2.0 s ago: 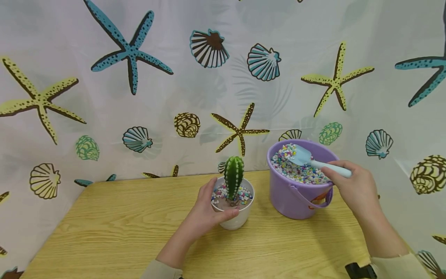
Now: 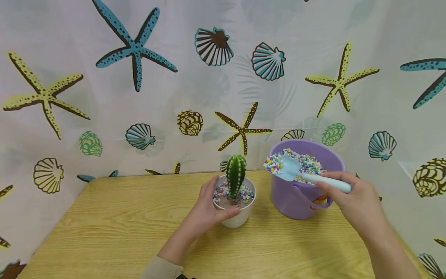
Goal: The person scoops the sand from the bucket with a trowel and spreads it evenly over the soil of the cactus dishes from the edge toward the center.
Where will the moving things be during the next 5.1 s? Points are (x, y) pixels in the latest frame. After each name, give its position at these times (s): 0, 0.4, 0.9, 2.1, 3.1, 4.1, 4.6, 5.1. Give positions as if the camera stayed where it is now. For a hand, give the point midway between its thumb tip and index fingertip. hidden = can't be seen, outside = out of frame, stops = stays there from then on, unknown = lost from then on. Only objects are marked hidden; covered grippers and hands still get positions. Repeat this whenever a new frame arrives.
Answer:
light blue plastic trowel: (304, 176) (298, 182) (290, 190) (280, 197) (278, 198) stops
right hand: (297, 175) (291, 181) (285, 187) (274, 193) (270, 195) stops

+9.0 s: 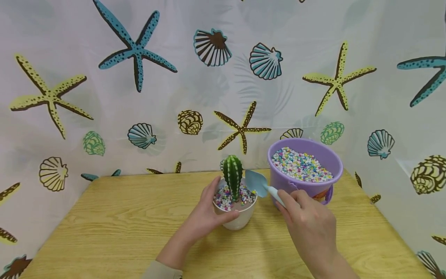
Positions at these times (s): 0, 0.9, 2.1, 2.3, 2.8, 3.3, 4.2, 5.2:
light blue plastic trowel: (270, 190) (272, 186) (295, 169) (300, 168) (317, 165) (324, 166) (338, 169) (340, 170)
right hand: (260, 192) (264, 188) (288, 174) (293, 172) (308, 169) (313, 169) (325, 168) (326, 165)

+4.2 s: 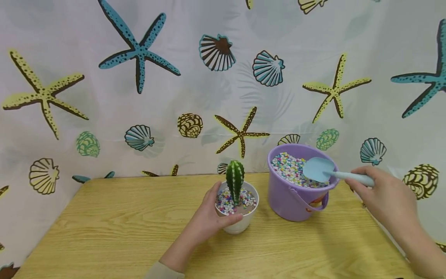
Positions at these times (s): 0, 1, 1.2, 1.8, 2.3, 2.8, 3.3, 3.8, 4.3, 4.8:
light blue plastic trowel: (335, 174) (337, 176) (336, 177) (329, 177) (324, 178) (320, 176) (315, 172) (312, 170) (312, 169) (309, 168)
right hand: (323, 173) (323, 170) (324, 171) (316, 171) (311, 172) (307, 171) (302, 169) (300, 167) (299, 166) (297, 165)

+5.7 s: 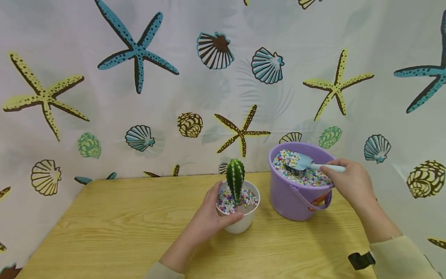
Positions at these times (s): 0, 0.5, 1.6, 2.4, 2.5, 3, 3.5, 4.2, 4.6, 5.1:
light blue plastic trowel: (314, 165) (317, 163) (318, 168) (319, 169) (319, 169) (318, 171) (311, 173) (300, 182) (291, 189) (286, 194)
right hand: (301, 164) (304, 161) (307, 167) (307, 169) (307, 170) (305, 171) (301, 172) (291, 181) (285, 186) (280, 190)

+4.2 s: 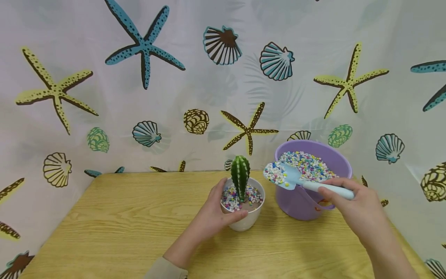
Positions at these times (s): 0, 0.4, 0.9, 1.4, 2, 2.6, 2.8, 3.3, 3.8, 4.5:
light blue plastic trowel: (307, 184) (297, 191) (292, 196) (288, 197) (284, 196) stops
right hand: (297, 182) (291, 187) (285, 191) (282, 192) (277, 191) (275, 194) stops

